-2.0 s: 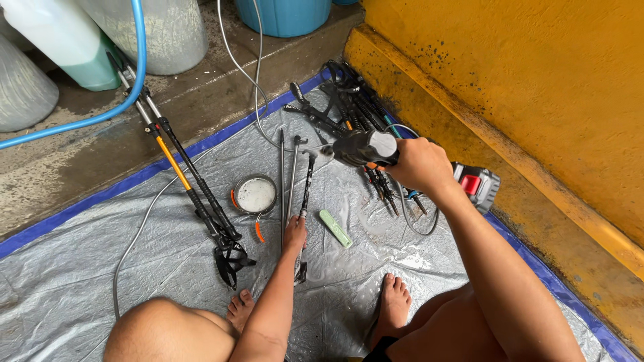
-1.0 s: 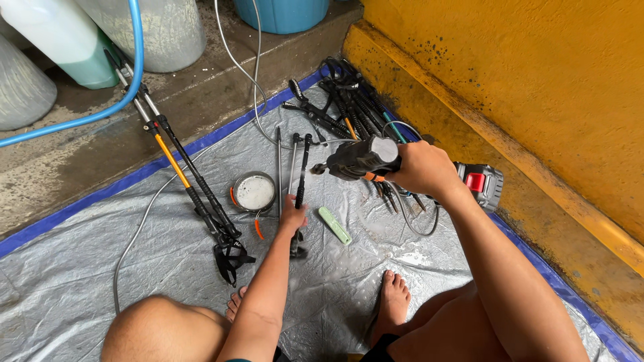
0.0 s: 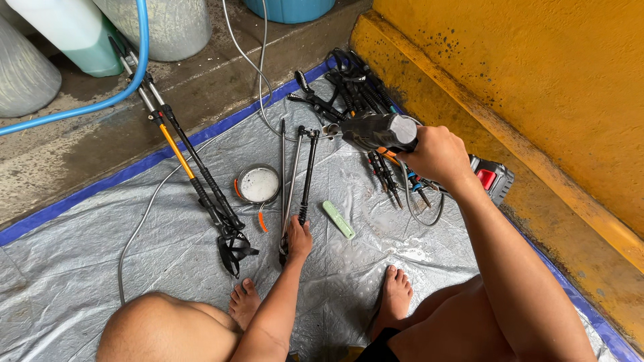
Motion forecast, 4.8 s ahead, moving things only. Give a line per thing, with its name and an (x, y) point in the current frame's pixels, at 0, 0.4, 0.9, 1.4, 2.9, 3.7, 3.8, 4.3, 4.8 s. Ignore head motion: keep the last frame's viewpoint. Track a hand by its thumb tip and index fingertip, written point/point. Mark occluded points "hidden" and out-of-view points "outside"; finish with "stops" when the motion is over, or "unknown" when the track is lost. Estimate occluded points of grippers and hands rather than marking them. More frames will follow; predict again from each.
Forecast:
cordless pressure washer gun: (402, 141) (395, 146) (392, 156) (392, 163) (383, 168) (391, 176) (389, 170) (387, 166) (389, 165)
black trekking pole handle section: (305, 196) (306, 191) (300, 161) (303, 160) (302, 165) (298, 153) (301, 148) (293, 144) (292, 141)
left hand: (306, 220)/(300, 217) (311, 195)/(306, 196) (301, 167)/(301, 163) (302, 167)/(301, 160) (301, 176)/(306, 185) (296, 170)/(299, 175) (301, 168)/(301, 172) (280, 154)/(290, 164) (291, 160)/(294, 161)
right hand: (398, 156)/(415, 148) (384, 164)/(402, 153) (387, 173)/(402, 163) (386, 178)/(403, 170) (384, 185)/(390, 170) (386, 193)/(393, 178) (385, 188)/(395, 176) (388, 181)/(393, 160) (386, 180)/(389, 163)

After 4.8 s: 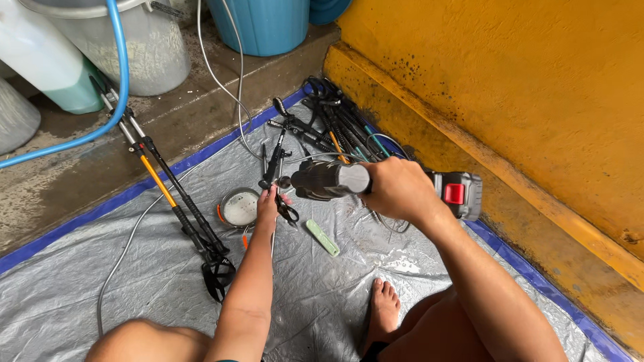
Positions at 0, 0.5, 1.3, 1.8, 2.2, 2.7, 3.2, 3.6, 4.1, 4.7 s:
cordless pressure washer gun: (360, 182) (362, 198) (368, 195) (372, 174) (368, 171) (358, 169) (352, 161) (347, 164) (328, 170) (342, 194)
black trekking pole handle section: (273, 166) (270, 167) (270, 169) (264, 165) (276, 172) (280, 191) (281, 210) (285, 219) (281, 226) (280, 217)
left hand: (273, 184)/(277, 185) (272, 182)/(276, 181) (274, 185)/(277, 187) (267, 184)/(269, 188) (271, 184)/(275, 193) (284, 213)/(286, 217) (288, 230)/(289, 233) (286, 238)/(292, 239) (282, 243)/(287, 245) (284, 237)/(284, 242)
right hand: (359, 196)/(361, 180) (367, 210)/(373, 199) (364, 208)/(377, 194) (367, 190)/(382, 179) (364, 185)/(375, 174) (354, 178)/(358, 165) (348, 170)/(353, 152) (344, 176)/(351, 161) (332, 181)/(330, 163) (332, 198)/(341, 197)

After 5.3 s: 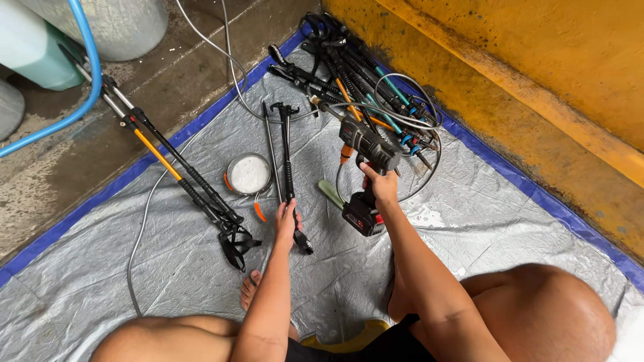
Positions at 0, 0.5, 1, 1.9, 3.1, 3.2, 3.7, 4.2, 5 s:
cordless pressure washer gun: (370, 161) (349, 161) (280, 168) (259, 208) (333, 143) (356, 145) (418, 151) (417, 154) (413, 152)
black trekking pole handle section: (289, 179) (303, 162) stops
silver pole middle section with clamp: (283, 166) (283, 166) (283, 166) (283, 166) (283, 166) (283, 166) (300, 160) (300, 162) (298, 167)
left hand: (294, 198)/(296, 204) (336, 176)/(328, 165) (292, 181)/(289, 196) (261, 234)/(257, 233) (332, 137)/(333, 150) (354, 145)/(358, 155) (315, 177)/(309, 177) (309, 192)/(301, 190) (313, 203)/(308, 206)
right hand: (360, 163)/(363, 171) (338, 176)/(346, 162) (337, 147)/(331, 146) (370, 132)/(364, 138) (315, 174)/(322, 158) (343, 166)/(352, 155) (411, 153)/(410, 158) (410, 152)/(417, 165) (316, 217)/(313, 190)

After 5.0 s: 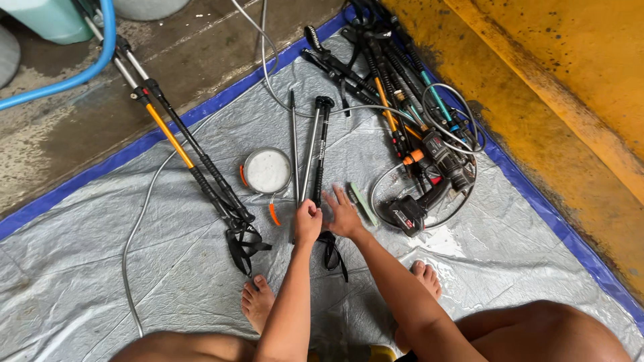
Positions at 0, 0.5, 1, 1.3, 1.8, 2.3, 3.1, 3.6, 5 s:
black trekking pole handle section: (320, 171) (310, 165) (309, 172) (306, 158) (311, 119) (318, 141) (237, 151) (212, 151) (231, 167)
silver pole middle section with clamp: (308, 164) (302, 158) (307, 160) (302, 119) (301, 66) (308, 76) (226, 96) (197, 93) (214, 103)
thin metal pole tip section: (295, 156) (295, 156) (293, 157) (289, 106) (291, 63) (302, 69) (214, 86) (185, 87) (207, 98)
left hand: (319, 207)/(314, 211) (299, 211)/(292, 205) (322, 221)/(313, 206) (326, 203)/(314, 189) (321, 198)/(311, 175) (335, 190)/(330, 179) (290, 160)/(284, 166) (270, 157)/(265, 161) (282, 164)/(278, 173)
right hand: (321, 222)/(322, 193) (301, 177)/(312, 179) (306, 196)/(317, 189) (301, 177)/(306, 169) (298, 150)/(307, 156) (296, 149)/(310, 165) (296, 218)/(308, 221) (298, 223)/(311, 232) (319, 223)/(322, 223)

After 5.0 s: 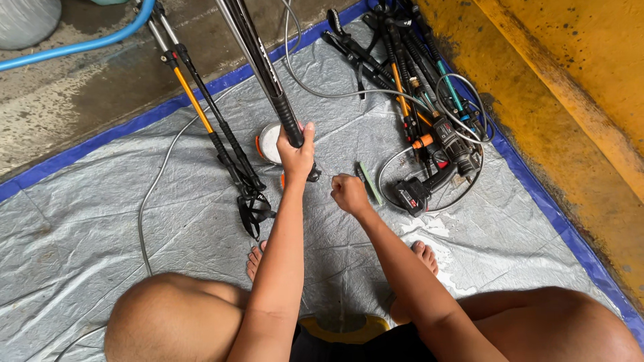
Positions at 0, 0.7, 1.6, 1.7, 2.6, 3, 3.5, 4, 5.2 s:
black trekking pole handle section: (280, 101) (282, 104) (323, 118) (336, 120) (360, 159) (358, 160) (360, 148) (327, 159) (325, 215)
silver pole middle section with clamp: (260, 55) (257, 58) (317, 69) (346, 99) (358, 137) (347, 140) (352, 116) (314, 93) (363, 93)
thin metal pole tip section: (249, 55) (248, 58) (312, 69) (333, 82) (319, 141) (331, 145) (307, 142) stops
left hand: (309, 124)/(304, 132) (310, 127)/(305, 134) (338, 167)/(334, 167) (350, 186)/(346, 187) (331, 176)/(332, 177) (336, 178)/(325, 171) (352, 180)/(359, 180) (342, 98)/(321, 89) (328, 145)/(338, 141)
right hand: (333, 192)/(336, 191) (323, 188)/(317, 176) (332, 150)/(334, 131) (328, 150)/(337, 127) (348, 154)/(350, 154) (345, 160)/(346, 161) (344, 140)/(349, 137) (317, 174)/(334, 146) (358, 123)/(359, 124)

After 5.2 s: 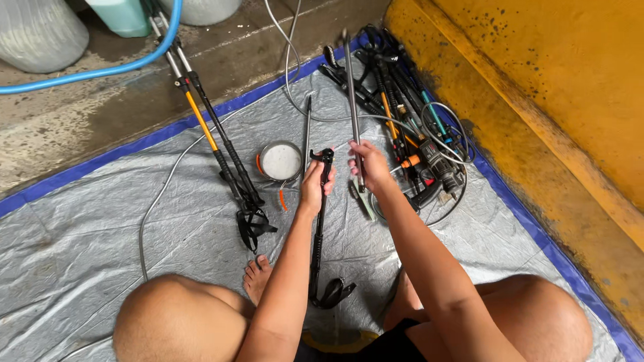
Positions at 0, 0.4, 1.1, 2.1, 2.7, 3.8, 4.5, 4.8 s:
black trekking pole handle section: (319, 226) (322, 225) (316, 238) (324, 239) (322, 240) (321, 242) (326, 244) (328, 244)
silver pole middle section with clamp: (354, 116) (363, 88) (360, 86) (330, 75) (344, 75) (344, 77) (341, 85) (348, 89)
left hand: (323, 160)/(331, 158) (333, 161)/(335, 178) (331, 169)/(340, 185) (329, 162)/(336, 168) (335, 162)/(341, 169) (333, 166)/(338, 170) (336, 165)/(342, 174) (339, 167)/(345, 172)
right hand: (350, 143)/(351, 144) (355, 136)/(358, 137) (341, 120)/(340, 118) (317, 146)/(320, 140) (331, 134)/(328, 127) (330, 139)/(332, 140) (333, 145)/(335, 143) (336, 141)/(341, 140)

